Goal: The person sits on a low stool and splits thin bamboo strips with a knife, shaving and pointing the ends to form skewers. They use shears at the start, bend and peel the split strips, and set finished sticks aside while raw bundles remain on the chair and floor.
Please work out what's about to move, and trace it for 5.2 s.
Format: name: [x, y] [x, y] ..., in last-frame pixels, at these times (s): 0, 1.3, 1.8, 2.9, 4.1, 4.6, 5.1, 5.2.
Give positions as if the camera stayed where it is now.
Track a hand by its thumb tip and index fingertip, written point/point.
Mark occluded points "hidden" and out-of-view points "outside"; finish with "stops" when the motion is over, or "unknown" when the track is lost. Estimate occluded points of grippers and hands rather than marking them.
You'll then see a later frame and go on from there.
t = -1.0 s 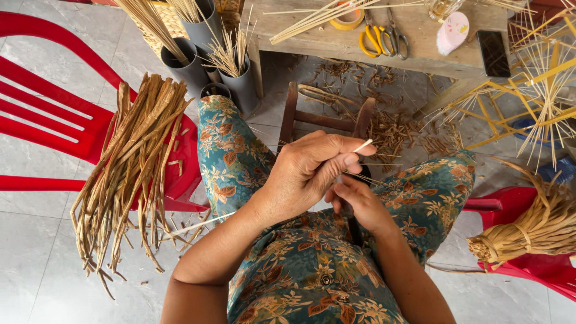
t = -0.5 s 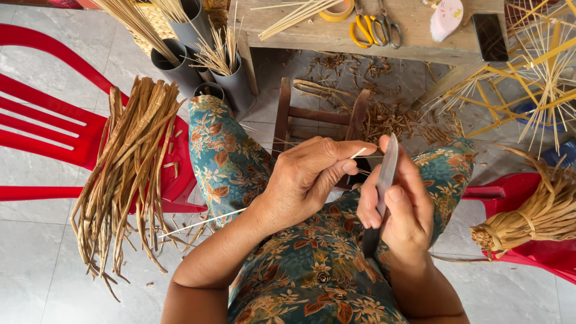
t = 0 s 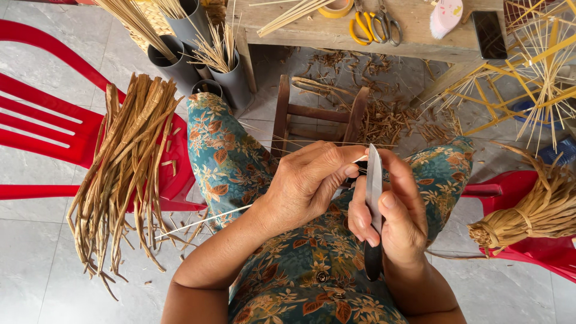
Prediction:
black-handled knife: [373, 212] [367, 212] [370, 206] [328, 202] [340, 193] [341, 186] [337, 186] [335, 187]
pale bamboo strip: [265, 200] [269, 188] [274, 190] [344, 103] [339, 98] [347, 95] [330, 89] [323, 89]
left hand: [355, 169]/[363, 149] [342, 169]/[362, 145] [345, 166]/[357, 152] [386, 33]/[376, 25] [366, 5]/[351, 10] [336, 101]/[335, 104] [333, 89]/[335, 96] [330, 78]/[332, 83]
right hand: [392, 194]/[372, 148] [385, 196]/[374, 148] [385, 181]/[369, 143] [320, 168]/[303, 151] [329, 158]/[314, 146] [332, 149]/[319, 140] [324, 152]/[314, 145] [322, 154]/[313, 148]

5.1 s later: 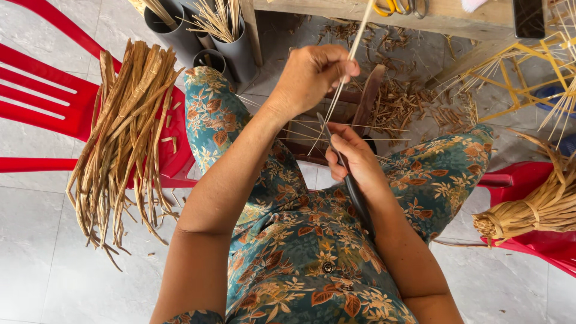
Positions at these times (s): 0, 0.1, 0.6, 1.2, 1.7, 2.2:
black-handled knife: [346, 173] [344, 173] [344, 179] [356, 148] [377, 142] [384, 138]
pale bamboo strip: [347, 67] [340, 66] [328, 71] [322, 78] [376, 74] [394, 72]
thin bamboo sliver: hidden hidden hidden [319, 80] [266, 68] [264, 92]
left hand: [351, 67]/[352, 74] [349, 53]/[350, 60] [335, 46]/[338, 51] [318, 58]/[323, 55] [297, 85]/[297, 81] [321, 113]/[320, 112]
right hand: [335, 136]/[325, 127] [332, 138]/[323, 130] [333, 146]/[328, 139] [344, 130]/[342, 124] [370, 124]/[367, 122] [378, 121]/[378, 115]

